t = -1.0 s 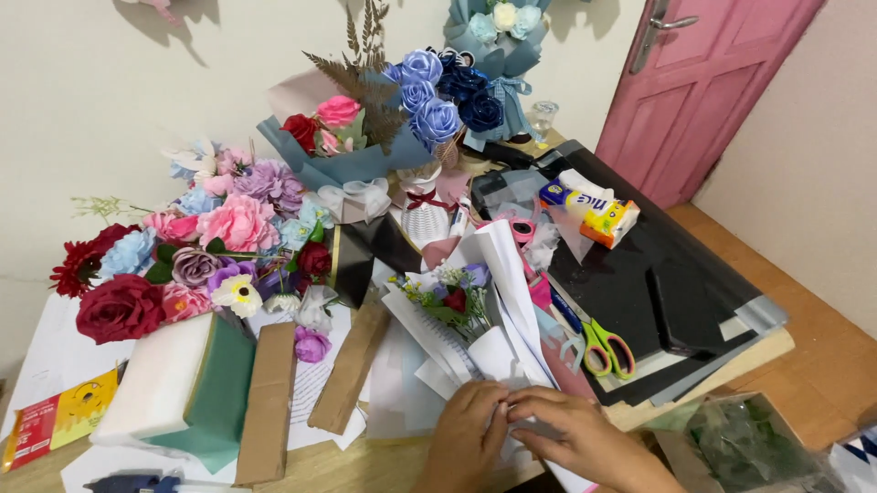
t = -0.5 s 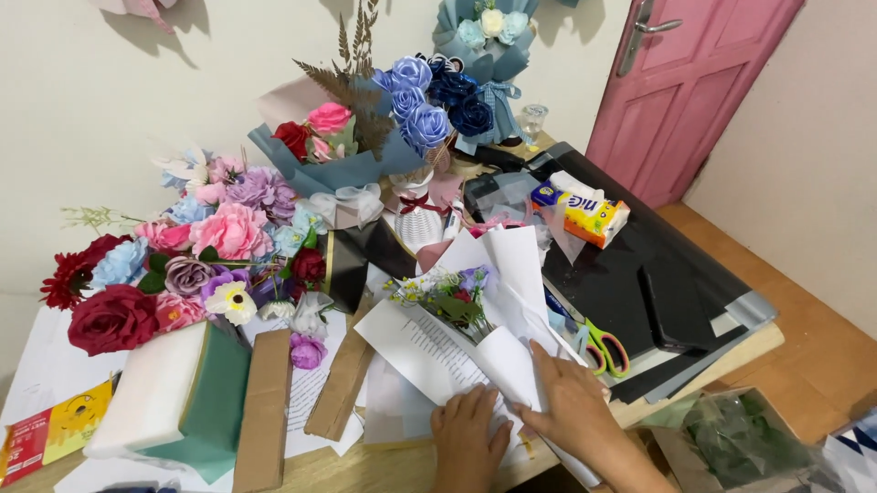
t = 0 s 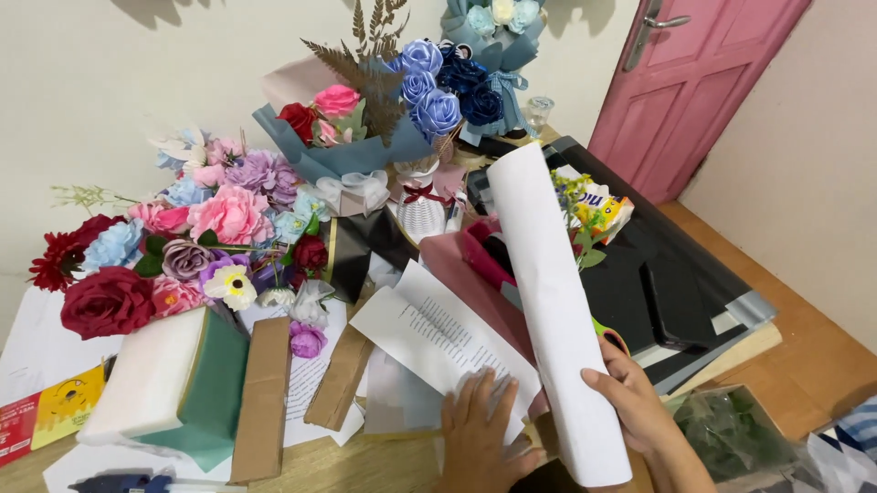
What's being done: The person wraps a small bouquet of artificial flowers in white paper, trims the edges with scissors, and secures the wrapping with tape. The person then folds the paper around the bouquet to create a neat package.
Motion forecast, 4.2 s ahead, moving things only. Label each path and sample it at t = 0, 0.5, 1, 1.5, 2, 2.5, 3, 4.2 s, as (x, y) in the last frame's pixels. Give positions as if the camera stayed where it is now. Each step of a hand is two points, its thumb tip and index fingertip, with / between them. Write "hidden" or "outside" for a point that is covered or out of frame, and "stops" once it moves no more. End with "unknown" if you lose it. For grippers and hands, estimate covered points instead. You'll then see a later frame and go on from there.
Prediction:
small flower bouquet in white wrapping paper: (559, 308) (574, 296) (563, 264) (582, 279) (492, 312) hidden hidden (471, 303)
white paper sheet with printed text: (441, 340) (449, 333) (472, 345) (459, 349) (445, 376) (406, 377) (353, 402) (333, 387)
left hand: (543, 450)/(514, 383) (549, 439)/(529, 362) (494, 389)/(446, 351) (434, 395)/(386, 359) (448, 434)/(433, 373) (452, 414)/(443, 394) (432, 416)/(408, 393) (390, 409)/(382, 386)
right hand: (582, 370)/(573, 333) (603, 365)/(576, 339) (607, 367)/(588, 317) (615, 386)/(602, 326) (575, 476)/(546, 441) unknown

